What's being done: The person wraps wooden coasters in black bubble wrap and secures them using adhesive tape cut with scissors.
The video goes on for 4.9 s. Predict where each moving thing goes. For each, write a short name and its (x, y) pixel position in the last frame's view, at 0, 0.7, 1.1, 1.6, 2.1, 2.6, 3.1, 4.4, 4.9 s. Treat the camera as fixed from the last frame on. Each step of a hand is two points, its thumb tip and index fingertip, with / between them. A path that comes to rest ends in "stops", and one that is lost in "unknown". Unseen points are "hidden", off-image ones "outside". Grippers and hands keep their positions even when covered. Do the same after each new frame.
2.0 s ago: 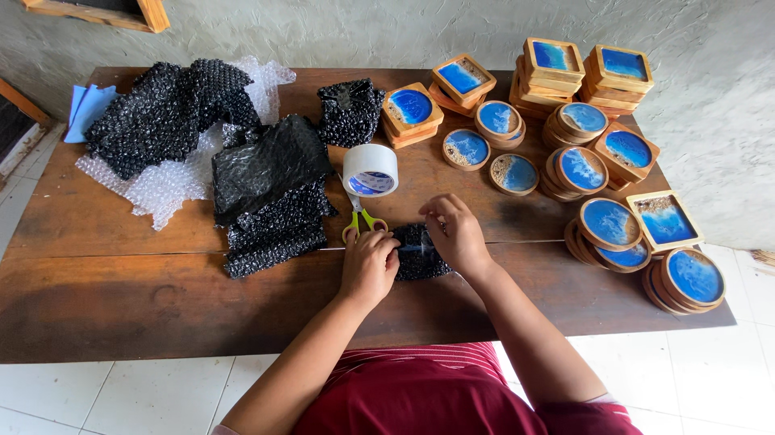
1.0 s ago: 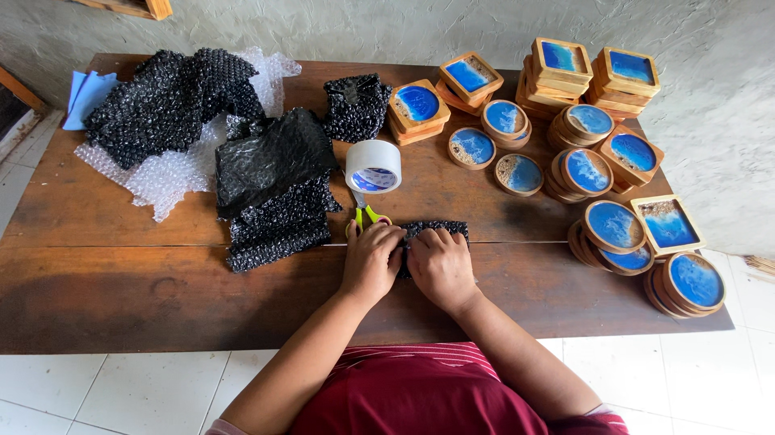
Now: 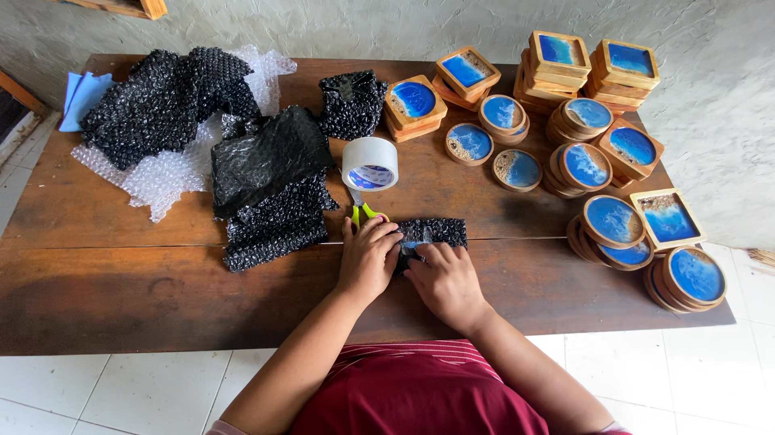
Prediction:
strip of clear tape: hidden hidden hidden hidden hidden hidden (442, 252) (470, 274) (470, 274)
right hand: (409, 268)/(413, 264) (413, 233)/(418, 230) (408, 234)/(415, 234) (420, 234)/(416, 236) (414, 237)/(415, 229) (412, 242)/(414, 243) (432, 259)/(433, 257) (408, 244)/(412, 236) (407, 239)/(410, 233)

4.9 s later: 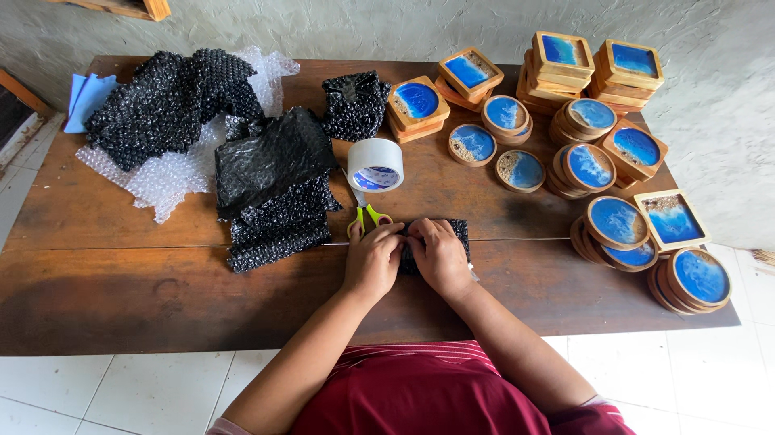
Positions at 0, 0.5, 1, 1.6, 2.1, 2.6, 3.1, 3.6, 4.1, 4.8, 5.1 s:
black bubble-wrapped coaster: (417, 247) (418, 248) (443, 259) (459, 285) stops
roll of clear tape: (375, 166) (375, 166) (375, 166) (375, 165) (410, 152) (399, 143) (380, 179) (403, 201) (400, 213) (406, 225) (407, 229)
yellow-green handled scissors: (364, 209) (364, 209) (364, 209) (364, 209) (390, 200) (409, 199) (418, 207) (430, 234) (473, 236) (451, 194) (451, 198)
left hand: (402, 246)/(405, 244) (399, 249)/(407, 239) (402, 245)/(412, 240) (333, 188)/(340, 180) (365, 151)/(369, 130) (400, 134)/(392, 149) (374, 158)/(372, 177) (384, 200)/(408, 184) (405, 232)/(396, 176) (423, 251)/(425, 196) (421, 250)/(426, 206)
right hand: (411, 240)/(413, 234) (411, 242)/(417, 229) (445, 218)/(437, 208) (391, 171)/(388, 133) (424, 167)/(428, 135) (430, 159)/(425, 136) (439, 229)/(427, 199) (438, 261)/(438, 229) (455, 281)/(451, 248) (437, 222)/(448, 200) (433, 231)/(440, 207)

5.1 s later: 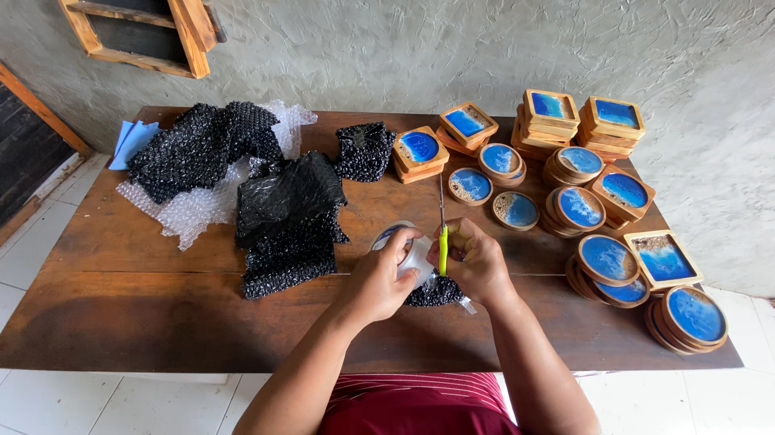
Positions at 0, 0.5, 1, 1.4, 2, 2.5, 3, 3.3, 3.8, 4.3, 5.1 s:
roll of clear tape: (402, 254) (412, 265) (410, 273) (399, 277) (392, 271) (393, 272) (396, 273) (403, 272) (406, 272) (407, 275) (398, 272)
yellow-green handled scissors: (443, 230) (448, 230) (443, 229) (462, 207) (466, 284) (457, 280) (465, 280) (458, 275) (461, 273) (464, 279) (480, 255)
left hand: (415, 274)/(419, 234) (418, 274)/(425, 240) (415, 267)/(424, 251) (410, 265)/(417, 254) (405, 263)/(414, 241) (400, 260)/(411, 237) (402, 264)/(415, 237) (407, 261)/(418, 237) (410, 266)/(411, 229) (414, 272)/(419, 244) (403, 272)/(413, 238)
right hand: (427, 259)/(433, 237) (431, 266)/(437, 242) (428, 267)/(434, 243) (435, 240)/(443, 216) (465, 322)/(464, 304) (462, 316)/(463, 300) (469, 317)/(470, 297) (464, 313)/(463, 290) (472, 296)/(469, 284) (474, 304)/(468, 296) (481, 296)/(477, 253)

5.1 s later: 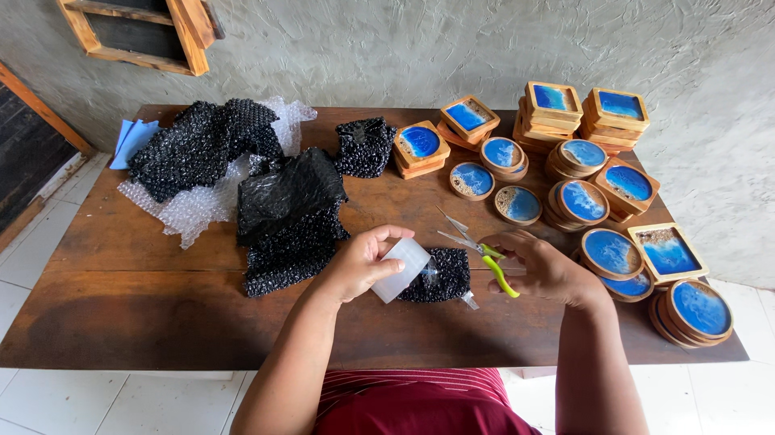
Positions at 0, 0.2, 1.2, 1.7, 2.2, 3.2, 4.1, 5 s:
roll of clear tape: (400, 269) (395, 248) (386, 209) stops
yellow-green handled scissors: (482, 251) (470, 243) (452, 233) (452, 246) (468, 230) (459, 226) stops
small piece of clear tape: (458, 225) (450, 218) (437, 207) (430, 229) (415, 237) (461, 237) hidden hidden
left hand: (404, 269)/(414, 235) (397, 253)/(397, 213) (399, 229)/(402, 195) (426, 226)/(431, 225) (412, 239)/(416, 237) (404, 253)/(406, 232) (443, 292)/(449, 279) (439, 297)/(450, 285)
right hand: (483, 293)/(479, 250) (476, 280)/(470, 230) (464, 265)/(473, 231) (462, 277)/(469, 239) (476, 245)/(482, 241) (450, 252)/(449, 247) (457, 275)/(462, 230) (445, 260)/(447, 222)

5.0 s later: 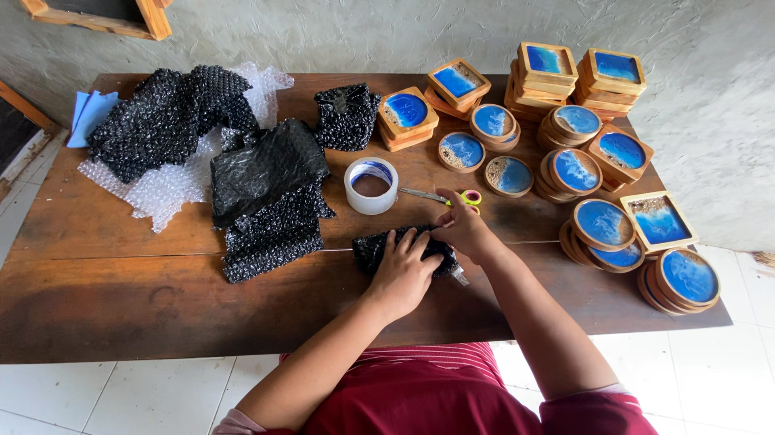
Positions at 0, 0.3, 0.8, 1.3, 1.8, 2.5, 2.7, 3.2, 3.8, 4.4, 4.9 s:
left hand: (428, 273)/(439, 261) (429, 270)/(437, 256) (426, 267)/(436, 256) (419, 239)/(419, 237) (422, 223)/(431, 219) (411, 233)/(416, 234) (411, 237)/(422, 235) (412, 236)/(421, 235) (412, 235)/(419, 236) (406, 232)/(413, 237) (365, 264)/(385, 264)
right hand: (434, 234)/(436, 195) (456, 245)/(462, 210) (445, 254)/(452, 215) (441, 238)/(448, 193) (439, 247)/(444, 200) (442, 257)/(433, 229) (440, 247)/(436, 231) (425, 234)/(429, 235) (424, 237)/(430, 234) (421, 240)/(428, 233) (398, 299)/(392, 278)

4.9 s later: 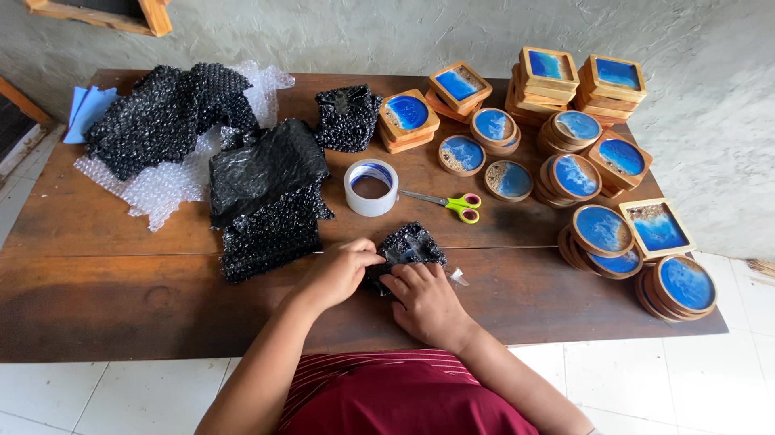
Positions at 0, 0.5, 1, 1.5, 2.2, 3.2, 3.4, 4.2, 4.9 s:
black bubble-wrapped coaster: (404, 255) (409, 262) (407, 254) (413, 256) (414, 271) stops
roll of clear tape: (371, 187) (371, 187) (371, 187) (371, 187) (372, 185) (402, 216) (399, 215) (407, 198) (399, 219)
left hand: (361, 265)/(381, 266) (392, 318)/(399, 280) (398, 279)/(403, 270) (406, 272)/(404, 271) (381, 204)/(380, 197) (402, 198)/(414, 190) (395, 197)/(407, 188) (395, 197)/(404, 185) (400, 210)/(406, 203)
right hand: (394, 301)/(388, 280) (429, 288)/(425, 277) (429, 271)/(426, 262) (405, 207)/(410, 200) (396, 202)/(399, 200) (418, 195)/(421, 196) (417, 191)/(412, 188) (411, 197)/(409, 200) (410, 201)/(408, 202)

